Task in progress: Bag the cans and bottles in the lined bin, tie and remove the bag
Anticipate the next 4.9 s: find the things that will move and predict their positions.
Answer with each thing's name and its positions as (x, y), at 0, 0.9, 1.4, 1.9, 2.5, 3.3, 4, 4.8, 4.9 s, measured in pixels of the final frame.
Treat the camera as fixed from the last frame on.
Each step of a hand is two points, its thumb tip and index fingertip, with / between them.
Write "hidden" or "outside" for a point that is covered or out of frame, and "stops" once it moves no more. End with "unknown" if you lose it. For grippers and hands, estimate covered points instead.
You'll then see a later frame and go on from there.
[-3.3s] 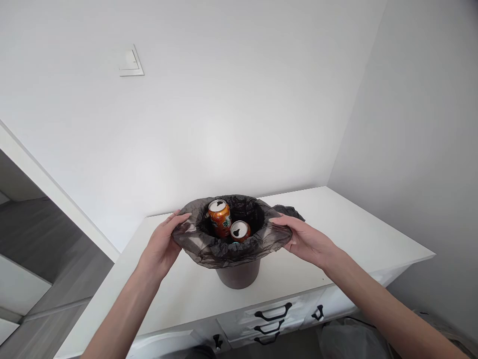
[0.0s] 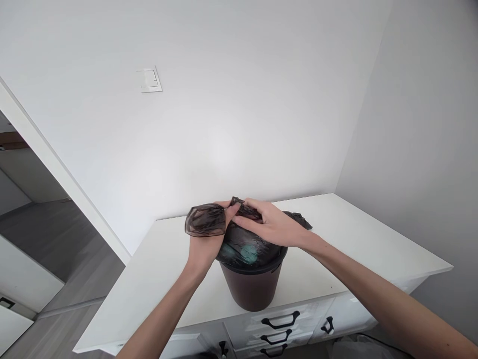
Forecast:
black trash bag filled with cans and bottles: (248, 239) (258, 250) (255, 239) (254, 247) (257, 246) (247, 246) (245, 251) (256, 215) (277, 214)
left hand: (239, 209)/(236, 208) (255, 237)/(267, 216) (246, 237)/(245, 218) (245, 239)/(252, 250) (252, 237)/(254, 253) (236, 213)/(236, 222) (230, 210)/(228, 220) (228, 253)/(211, 239) (240, 266)/(228, 246)

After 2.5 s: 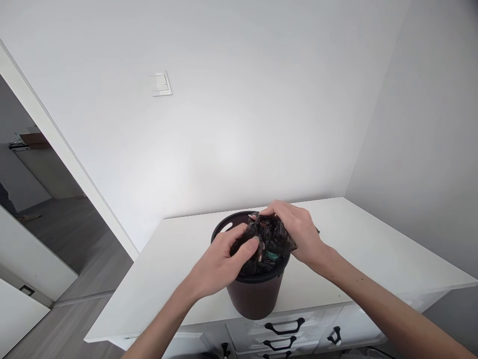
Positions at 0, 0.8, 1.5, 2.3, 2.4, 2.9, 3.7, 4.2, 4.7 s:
black trash bag filled with cans and bottles: (261, 247) (251, 247) (250, 253) (261, 216) (281, 216) (372, 217) (327, 244) (325, 248) (325, 248)
small maroon waste bin: (254, 283) (254, 283) (254, 283) (254, 283) (254, 280) (250, 265) (229, 247) stops
left hand: (256, 238)/(258, 255) (241, 214)/(241, 223) (236, 211)/(233, 221) (232, 253)/(216, 238) (244, 267)/(232, 246) (252, 281)/(246, 273) (229, 258)/(226, 244) (190, 268)/(185, 264) (195, 273)/(183, 262)
right hand: (274, 227)/(264, 223) (272, 229)/(260, 237) (271, 258)/(277, 260) (264, 183)/(264, 189) unknown

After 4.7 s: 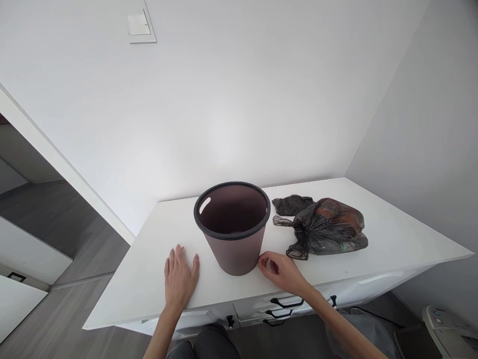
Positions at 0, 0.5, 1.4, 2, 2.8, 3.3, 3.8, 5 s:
empty black trash bag: (292, 204) (292, 204) (292, 204) (292, 204) (292, 204) (292, 204) (291, 206) (285, 295)
left hand: (196, 257)/(181, 247) (197, 260)/(185, 250) (198, 257)/(186, 249) (199, 258)/(187, 250) (198, 260)/(188, 250) (198, 262)/(188, 251) (198, 263)/(188, 252) (231, 298)/(236, 283)
right hand: (262, 267)/(260, 268) (267, 260)/(265, 259) (269, 261)/(267, 262) (271, 259)/(270, 263) (273, 254)/(267, 243) (271, 227)/(271, 214) (271, 225)/(272, 216) (327, 312)/(314, 293)

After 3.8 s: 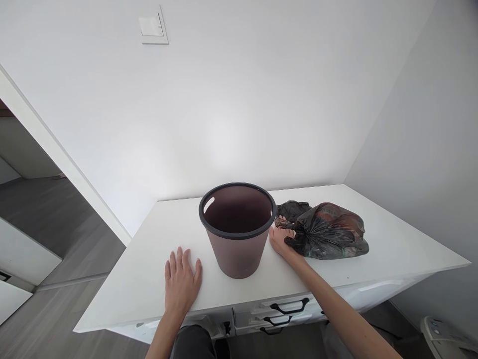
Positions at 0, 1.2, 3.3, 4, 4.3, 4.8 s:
empty black trash bag: (292, 210) (289, 297) (234, 308) (272, 316) (284, 335) outside
left hand: (198, 264)/(188, 252) (235, 299)/(240, 283) outside/(80, 347) outside (247, 349)/(239, 350) outside
right hand: (272, 228)/(273, 219) (335, 314)/(320, 295) (317, 318)/(303, 278) outside/(299, 296) outside/(316, 294) unknown

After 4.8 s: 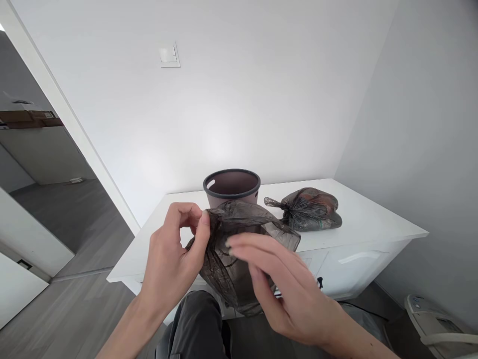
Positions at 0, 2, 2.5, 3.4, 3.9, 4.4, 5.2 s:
empty black trash bag: (243, 244) (240, 140) (230, 134) (226, 166) (225, 180) (223, 180) (226, 191)
left hand: (208, 218)/(202, 221) (161, 155)/(152, 156) (161, 146)/(154, 144) (164, 163)/(162, 172) (186, 203)/(183, 207) (200, 205)/(202, 200) (205, 217)/(200, 202)

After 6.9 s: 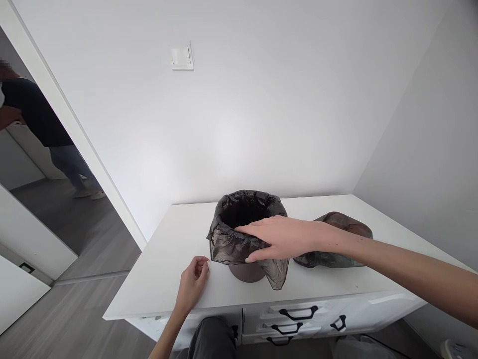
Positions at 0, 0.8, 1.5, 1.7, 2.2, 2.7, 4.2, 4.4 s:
small maroon waste bin: (249, 241) (285, 197) (301, 201) stops
empty black trash bag: (248, 231) (286, 186) (303, 189) stops
right hand: (246, 262)/(236, 238) (287, 194)/(289, 195) (302, 193)/(303, 191) (301, 191)/(297, 179) (266, 271)/(259, 267) (265, 263)/(261, 266) stops

